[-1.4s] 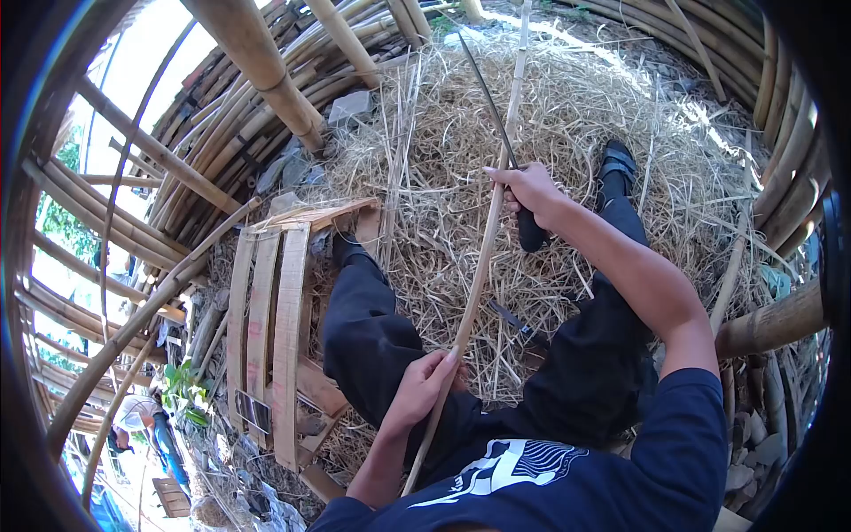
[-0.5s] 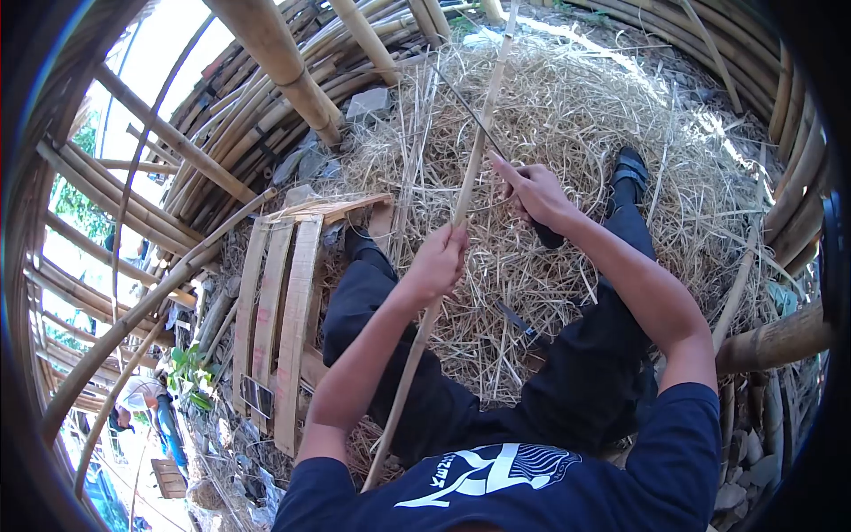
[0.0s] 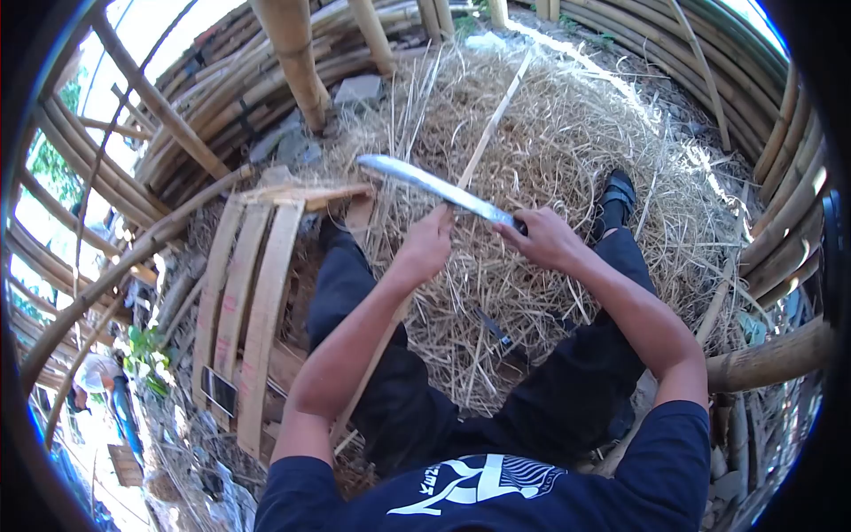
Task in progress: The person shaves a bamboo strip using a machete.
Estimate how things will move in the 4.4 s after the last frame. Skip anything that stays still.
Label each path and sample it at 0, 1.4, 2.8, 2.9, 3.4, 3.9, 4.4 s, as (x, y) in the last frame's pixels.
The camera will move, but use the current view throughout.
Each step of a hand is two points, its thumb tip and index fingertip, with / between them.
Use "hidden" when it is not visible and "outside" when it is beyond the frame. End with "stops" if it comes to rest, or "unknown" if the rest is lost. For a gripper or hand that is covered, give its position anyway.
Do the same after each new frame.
long bamboo strip: (445, 217) (448, 230) (462, 225) (462, 222) (462, 228) stops
machete with black handle: (459, 197) (500, 158) (529, 153) (512, 169) (515, 164) (500, 183) (502, 181)
left hand: (447, 220)/(448, 205) (448, 238)/(447, 216) (464, 233)/(460, 212) (466, 232)/(461, 213) (467, 238)/(466, 222) (465, 238)/(463, 221) (461, 238)/(460, 219)
right hand: (498, 225)/(520, 231) (530, 192)/(552, 207) (567, 191)/(578, 209) (553, 201)/(567, 212) (553, 199)/(567, 211) (546, 210)/(563, 214) (551, 198)/(567, 202)

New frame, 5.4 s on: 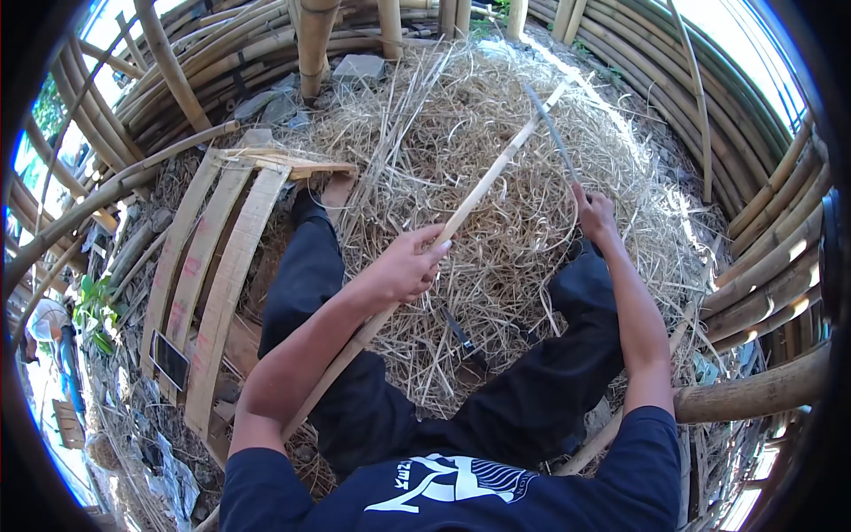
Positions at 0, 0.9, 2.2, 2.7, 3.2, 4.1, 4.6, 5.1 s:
long bamboo strip: (444, 234) (471, 260) (483, 271) (462, 238) (448, 251) stops
machete with black handle: (561, 150) (562, 174) (550, 181) (481, 181) (453, 234) (482, 222) (472, 235) (473, 234)
left hand: (449, 247)/(455, 238) (478, 271)/(481, 270) (478, 300)/(459, 311) (470, 250)/(452, 256) (452, 258)/(445, 264) (449, 264)/(442, 265) (449, 259)/(441, 261) (446, 263)/(452, 242)
right hand: (569, 189)/(578, 210) (533, 183)/(538, 201) (517, 203)/(525, 219) (498, 233)/(519, 250) (499, 263)/(517, 264) (524, 253)/(537, 266) (519, 257)/(527, 256) (521, 255)/(529, 253)

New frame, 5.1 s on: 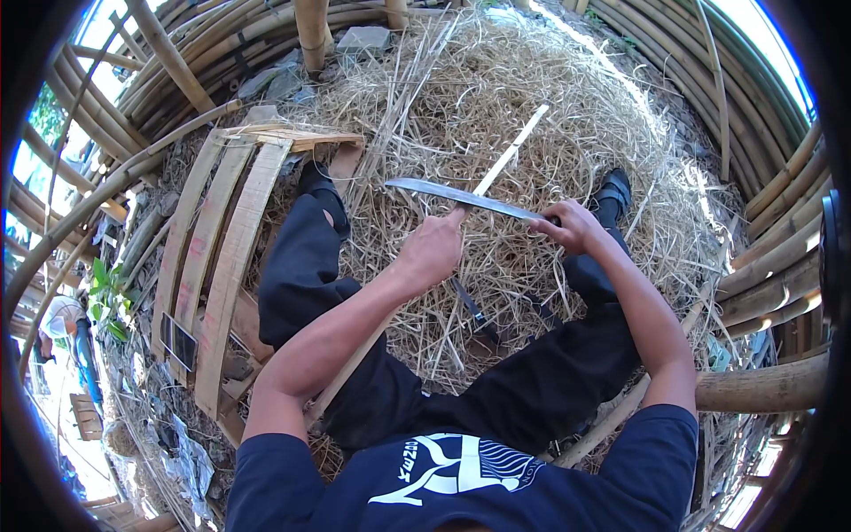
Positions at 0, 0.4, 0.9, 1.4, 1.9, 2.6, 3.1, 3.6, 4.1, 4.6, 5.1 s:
long bamboo strip: (456, 218) (446, 224) (432, 237) (432, 237) (430, 222) (434, 236) (439, 239) (433, 238) (367, 227) (288, 205) (334, 203)
machete with black handle: (481, 202) (485, 200) (520, 169) (476, 200) (532, 157) (507, 179) (502, 187) (502, 184) (467, 208) (462, 181) (541, 214)
left hand: (453, 232)/(459, 210) (441, 240)/(449, 211) (433, 246)/(441, 207) (425, 254)/(443, 220) (423, 241)/(437, 199) (435, 252)/(447, 217) (452, 253)/(450, 219) (444, 253)/(443, 218) (363, 242)/(394, 219) (317, 214)/(360, 194) (444, 219)/(484, 216)
right hand: (532, 225)/(540, 222) (537, 222)/(545, 220) (554, 200)/(572, 213) (526, 223)/(538, 227) (564, 200)/(576, 219) (544, 210)/(563, 224) (542, 214)/(559, 228) (533, 210)/(555, 225) (500, 242)/(512, 235) (480, 228)/(495, 235) (549, 250)/(560, 258)

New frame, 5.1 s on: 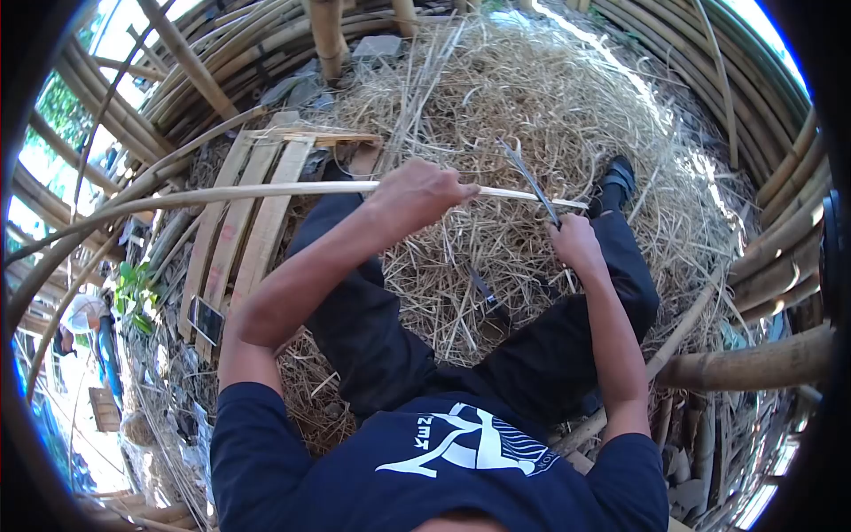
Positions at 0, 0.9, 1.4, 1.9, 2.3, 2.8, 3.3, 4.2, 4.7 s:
long bamboo strip: (352, 188) (343, 147) (350, 168) (347, 214) (345, 216) (342, 215) (308, 179) (290, 150) (291, 153)
machete with black handle: (539, 193) (506, 231) (506, 231) (519, 253) (511, 242) (511, 241) (490, 240) (469, 235) (443, 226)
left hand: (443, 190)/(478, 188) (432, 193)/(450, 191) (420, 232)/(427, 221) (297, 214)/(296, 227) (254, 224)/(278, 241) (223, 193)/(237, 194) (142, 142)/(154, 143) (92, 114)/(141, 89) (99, 104)/(125, 107)
right hand: (547, 225)/(559, 233) (513, 265)/(520, 269) (522, 269)/(523, 271) (521, 271)/(529, 277) (522, 273)/(529, 278) (520, 274)/(527, 279) (493, 266)/(500, 272) (474, 271)/(489, 283) (457, 275)/(469, 276)

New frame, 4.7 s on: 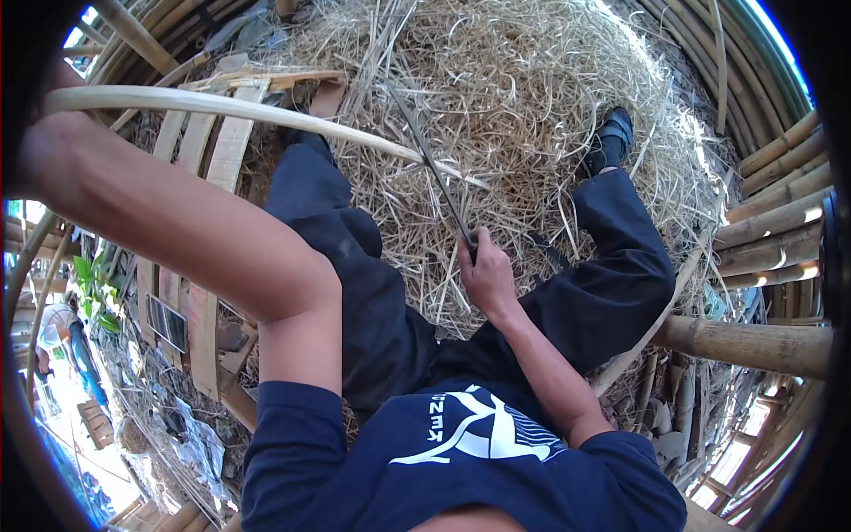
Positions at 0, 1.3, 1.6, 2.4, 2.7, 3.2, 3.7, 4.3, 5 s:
long bamboo strip: (239, 108) (271, 76) (269, 73) (278, 71) (279, 71) (280, 88) (281, 89) (283, 75) (288, 59)
machete with black handle: (440, 182) (450, 188) (483, 204) (450, 194) (483, 205) (485, 212) (480, 215) (486, 222) (500, 228)
right hand: (460, 241)/(472, 241) (469, 244)/(479, 247) (478, 244)/(485, 252) (463, 243)/(473, 245) (480, 248)/(491, 249) (488, 245)/(496, 248) (482, 248)/(491, 249) (483, 246)/(493, 248) (495, 254)/(507, 253)

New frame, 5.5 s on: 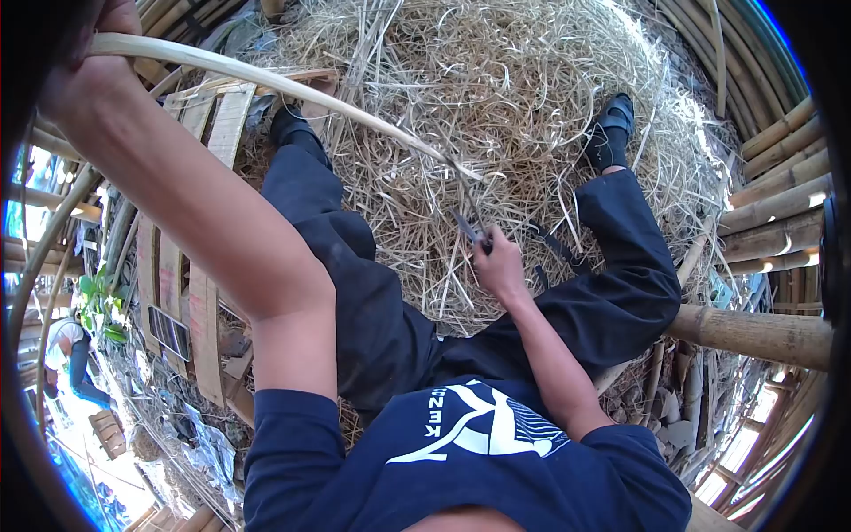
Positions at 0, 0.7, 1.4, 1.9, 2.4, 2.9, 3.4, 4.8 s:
long bamboo strip: (259, 76) (259, 81) (263, 71) (259, 75) (265, 70) (271, 77) (270, 80) (241, 111)
machete with black handle: (469, 199) (506, 210) (478, 198) (501, 218) (502, 224) (469, 196) (490, 209) (482, 210)
right hand: (477, 241)/(487, 244) (513, 241)/(520, 236) (491, 241)/(500, 241) (495, 251)/(497, 262) (507, 254)/(514, 259) (484, 244)/(493, 247) (491, 247)/(497, 255) (480, 240)/(491, 252)

